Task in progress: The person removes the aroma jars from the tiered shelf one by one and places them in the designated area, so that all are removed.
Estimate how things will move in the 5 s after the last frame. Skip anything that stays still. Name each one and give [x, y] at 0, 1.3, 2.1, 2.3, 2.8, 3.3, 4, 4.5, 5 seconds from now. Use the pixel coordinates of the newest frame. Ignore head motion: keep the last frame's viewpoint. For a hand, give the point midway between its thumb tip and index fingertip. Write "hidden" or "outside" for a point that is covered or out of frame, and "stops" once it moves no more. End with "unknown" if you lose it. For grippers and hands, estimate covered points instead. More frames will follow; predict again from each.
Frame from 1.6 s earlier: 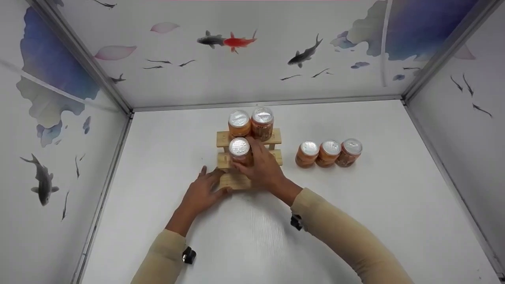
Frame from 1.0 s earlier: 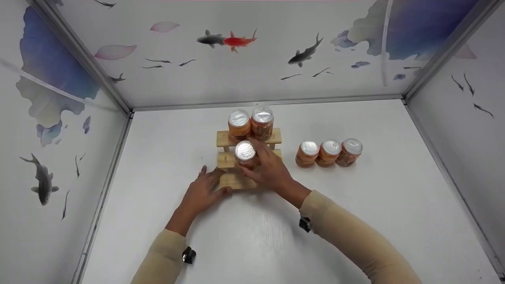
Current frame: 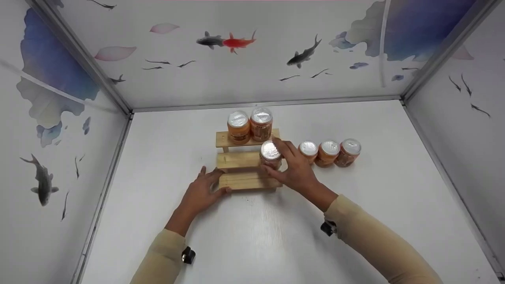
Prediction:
orange aroma jar with silver lid: [271, 155] [297, 159] [302, 167] [303, 170] [308, 172] stops
right hand: [271, 154] [298, 157] [303, 166] [305, 169] [307, 171] [310, 172] [310, 170] [309, 170] [312, 167]

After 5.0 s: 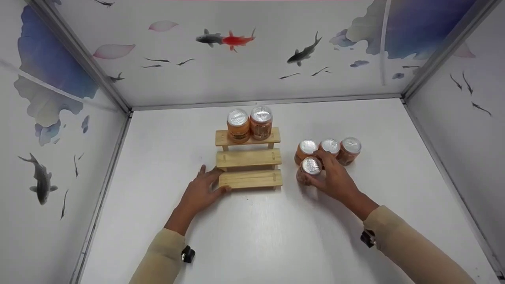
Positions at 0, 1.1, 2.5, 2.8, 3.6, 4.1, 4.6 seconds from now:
right hand: [312, 166] [301, 145] [274, 127] [271, 125] [265, 121] stops

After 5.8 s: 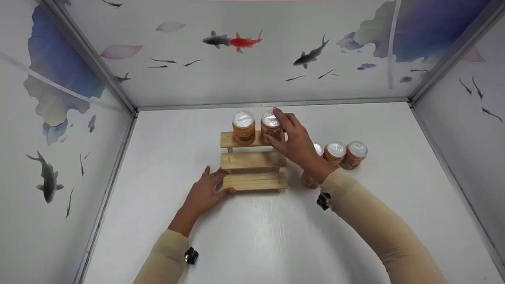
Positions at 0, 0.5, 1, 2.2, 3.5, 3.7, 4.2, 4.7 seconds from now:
orange aroma jar with silver lid: [271, 126] [280, 129] [293, 131] [315, 141] [336, 153] [338, 155] [343, 158] [343, 160]
right hand: [274, 125] [283, 127] [294, 130] [315, 139] [336, 152] [339, 154] [343, 157] [344, 159]

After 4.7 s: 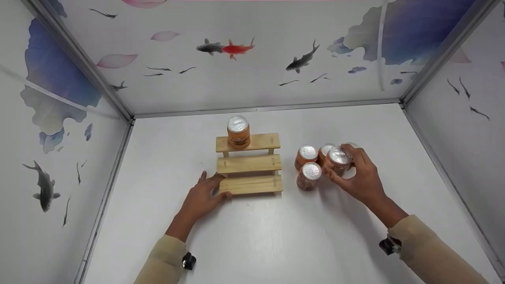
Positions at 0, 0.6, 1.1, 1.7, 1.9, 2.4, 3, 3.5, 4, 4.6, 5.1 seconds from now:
orange aroma jar with silver lid: [337, 161] [335, 171] [333, 173] stops
right hand: [338, 160] [336, 168] [334, 173] [333, 173] [332, 173] [332, 174] [331, 173] [334, 170] [330, 159] [308, 148] [287, 140]

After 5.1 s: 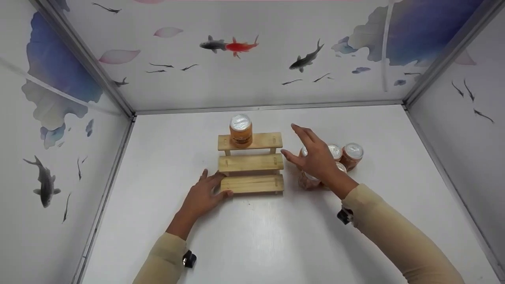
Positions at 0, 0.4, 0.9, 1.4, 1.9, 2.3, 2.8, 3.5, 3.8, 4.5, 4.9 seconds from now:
orange aroma jar with silver lid: [241, 130] [241, 130] [241, 130] [241, 130] [241, 129] [241, 129] [243, 130] [249, 129] [254, 129] [270, 129] [280, 132]
right hand: [290, 140] [275, 136] [259, 135] [248, 131] [243, 129] [243, 128] [242, 129] [249, 129] [254, 129] [270, 129] [280, 132]

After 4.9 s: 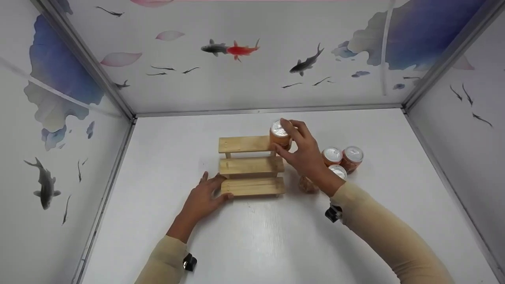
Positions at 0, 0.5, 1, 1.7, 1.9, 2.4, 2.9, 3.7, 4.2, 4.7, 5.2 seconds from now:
orange aroma jar with silver lid: [281, 135] [294, 140] [308, 144] [329, 149] [333, 150] [345, 154] [355, 157] [363, 163] [365, 167] [363, 171] [359, 175]
right hand: [281, 135] [294, 139] [307, 142] [327, 148] [332, 149] [344, 153] [353, 155] [361, 162] [363, 164] [360, 169] [359, 174]

